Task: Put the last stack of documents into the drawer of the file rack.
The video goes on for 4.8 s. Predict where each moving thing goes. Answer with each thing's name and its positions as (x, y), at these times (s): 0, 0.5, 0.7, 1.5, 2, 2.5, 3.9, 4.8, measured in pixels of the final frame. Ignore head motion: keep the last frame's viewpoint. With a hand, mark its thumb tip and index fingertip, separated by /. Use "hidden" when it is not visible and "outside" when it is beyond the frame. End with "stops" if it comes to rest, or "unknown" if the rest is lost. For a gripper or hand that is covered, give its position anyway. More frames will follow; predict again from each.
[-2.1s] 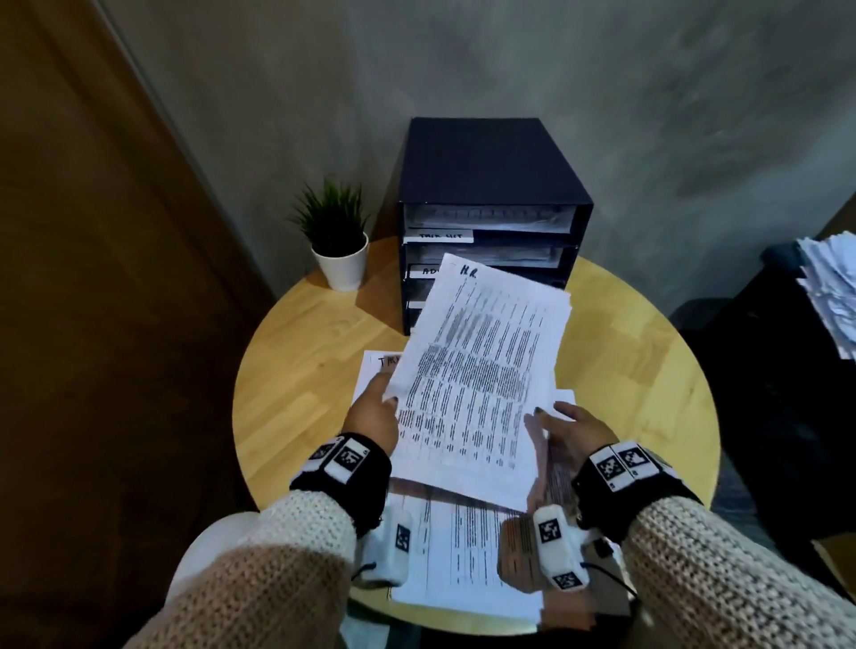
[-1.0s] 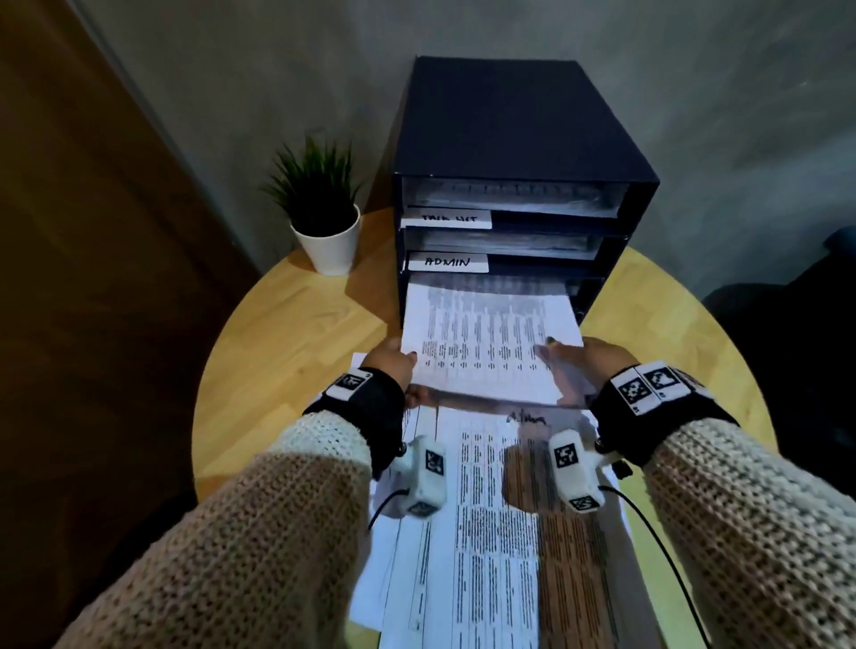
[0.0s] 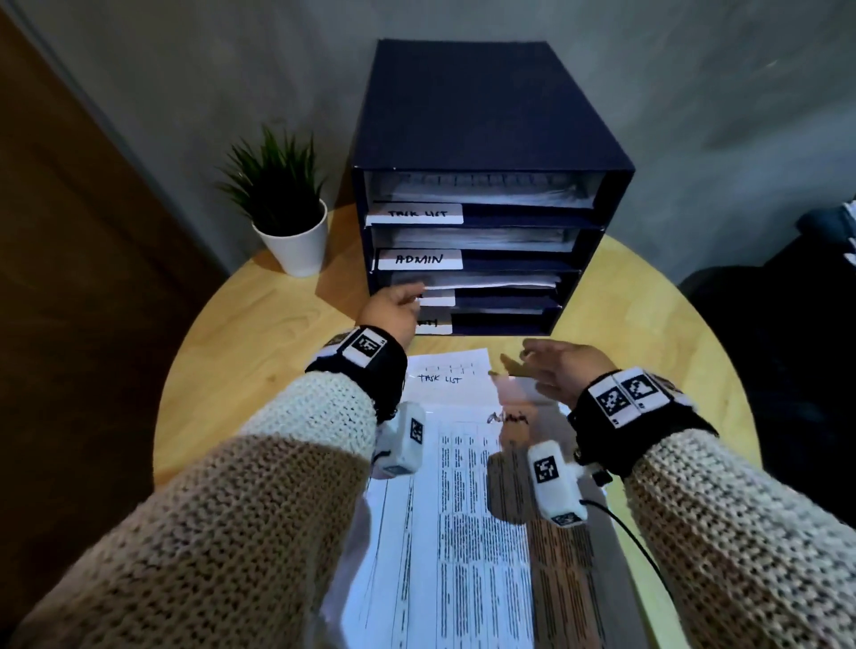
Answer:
printed sheets headed H.R.: (481, 281) (490, 300) stops
paper stack headed Task List: (405, 502) (405, 502) (405, 502) (382, 521) (380, 509) (383, 498) (397, 468) (321, 293)
printed sheets headed Admin: (508, 542) (508, 542) (508, 542) (492, 541) (482, 548) (497, 546) (491, 548) (479, 528)
left hand: (411, 312)/(420, 289) (417, 310)/(426, 288) (386, 349)/(415, 338) (354, 475)/(342, 474) (354, 485)/(342, 475) (332, 484)/(335, 458) (378, 478)/(353, 456) (168, 263)/(182, 246)
right hand: (532, 350)/(531, 341) (517, 407)/(504, 385) (552, 409)/(550, 397) (593, 529)/(600, 490) (567, 521)/(561, 510) (570, 512)/(577, 510) (567, 504)/(569, 484) (553, 469)/(599, 446)

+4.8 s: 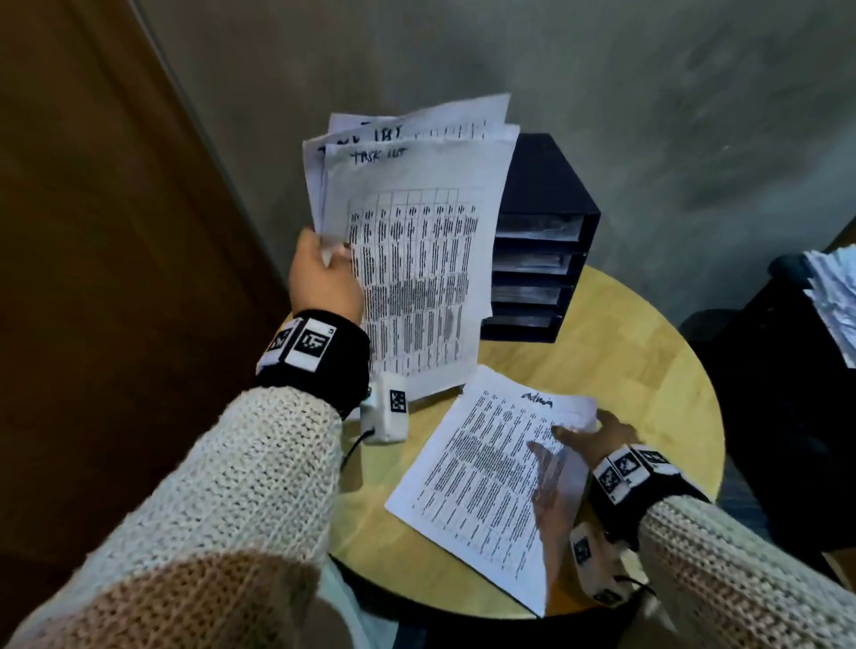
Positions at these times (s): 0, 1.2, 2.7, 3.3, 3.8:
paper stack headed Task List: (412, 261) (496, 339) (468, 379) (508, 351) (499, 278)
printed sheets headed Admin: (495, 475) (447, 478) stops
left hand: (329, 249)/(334, 242) (375, 378)/(373, 357) (390, 320)/(400, 285) (435, 351)/(407, 324) (432, 313)/(431, 309)
right hand: (551, 424)/(590, 416) (578, 373)/(582, 363) (531, 358)/(528, 325) (572, 355)/(572, 360) (550, 272)/(557, 287)

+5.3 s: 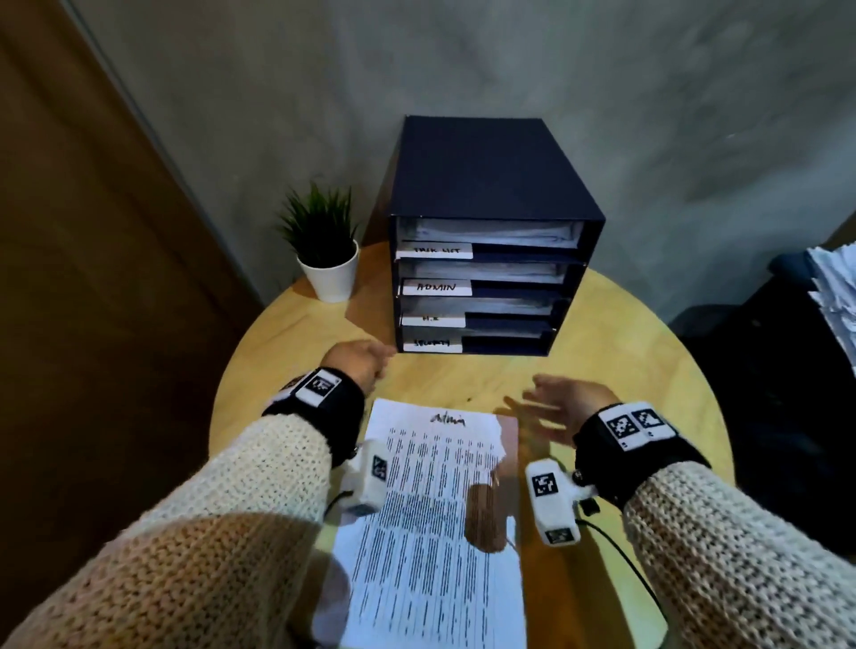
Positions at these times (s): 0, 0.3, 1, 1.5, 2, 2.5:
printed sheets headed Admin: (431, 515) (431, 515) (458, 429) (490, 356) (488, 300) (493, 271)
left hand: (382, 359)/(396, 353) (356, 475)/(356, 488) (396, 386)/(388, 384) (416, 329)/(403, 329) (418, 315)/(418, 316) (438, 284)/(443, 277)
right hand: (540, 393)/(527, 385) (549, 474)/(548, 480) (523, 464)/(527, 467) (564, 372)/(565, 380) (539, 324)/(544, 337) (549, 292)/(544, 280)

